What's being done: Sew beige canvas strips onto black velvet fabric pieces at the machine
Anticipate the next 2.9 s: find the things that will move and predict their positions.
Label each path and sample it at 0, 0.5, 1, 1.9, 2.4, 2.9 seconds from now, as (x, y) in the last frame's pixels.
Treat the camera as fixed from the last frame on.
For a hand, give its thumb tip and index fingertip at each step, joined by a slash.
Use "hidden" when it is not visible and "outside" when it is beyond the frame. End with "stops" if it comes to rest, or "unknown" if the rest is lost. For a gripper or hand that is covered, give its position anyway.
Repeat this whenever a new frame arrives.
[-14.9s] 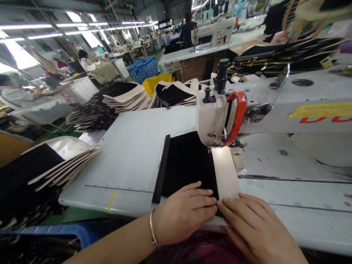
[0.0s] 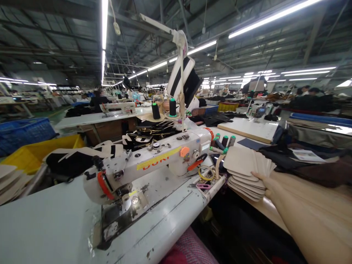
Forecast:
stack of beige canvas panels: hidden hidden (182, 222) (164, 187) (166, 183) (166, 183)
beige canvas panel: hidden hidden hidden hidden (166, 188) outside

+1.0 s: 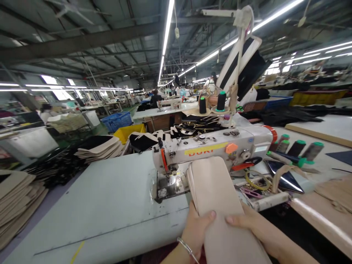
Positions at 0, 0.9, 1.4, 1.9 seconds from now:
stack of beige canvas panels: (221, 213) (204, 177) (206, 173) (206, 173)
beige canvas panel: hidden hidden (207, 177) (180, 236)
right hand: (230, 217)/(222, 201) (204, 184)/(204, 170) (214, 202)/(200, 191) (198, 238)/(196, 216)

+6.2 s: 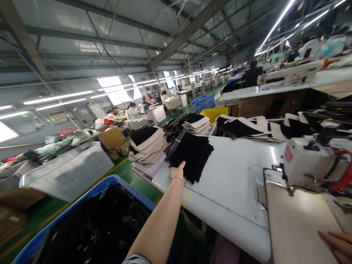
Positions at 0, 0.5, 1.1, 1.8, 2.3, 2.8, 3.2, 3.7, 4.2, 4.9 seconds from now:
beige canvas panel: (303, 231) (303, 231) (303, 231) outside outside outside outside outside outside (325, 213)
black velvet piece with zipper: hidden hidden (247, 228) (263, 241) (276, 248) (275, 247) (276, 244) (268, 232) (274, 230) (263, 192)
left hand: (183, 162)/(178, 162) (191, 162)/(190, 164) (241, 181)/(233, 176) (270, 193)/(267, 193) (282, 191)/(286, 195) (290, 209)/(296, 205) (296, 229)/(302, 218) outside (303, 249)/(318, 238) (290, 243)/(305, 248)

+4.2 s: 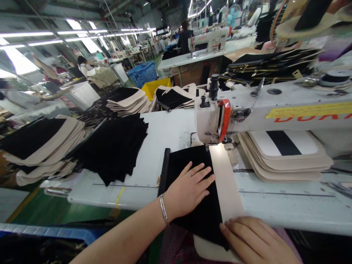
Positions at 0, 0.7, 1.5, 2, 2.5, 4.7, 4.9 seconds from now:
beige canvas panel: (228, 194) (216, 160) (212, 146) (213, 144) (213, 145) hidden hidden
black velvet piece with zipper: (191, 191) (186, 158) (186, 137) (185, 127) (184, 128) hidden hidden
left hand: (209, 193)/(217, 178) (202, 193)/(210, 190) (201, 163)/(209, 163) (201, 151)/(206, 152) (196, 151)/(204, 150) unknown
right hand: (235, 254)/(223, 230) (220, 204)/(213, 190) (216, 175)/(213, 165) (214, 163)/(210, 153) (214, 166)/(210, 156) unknown

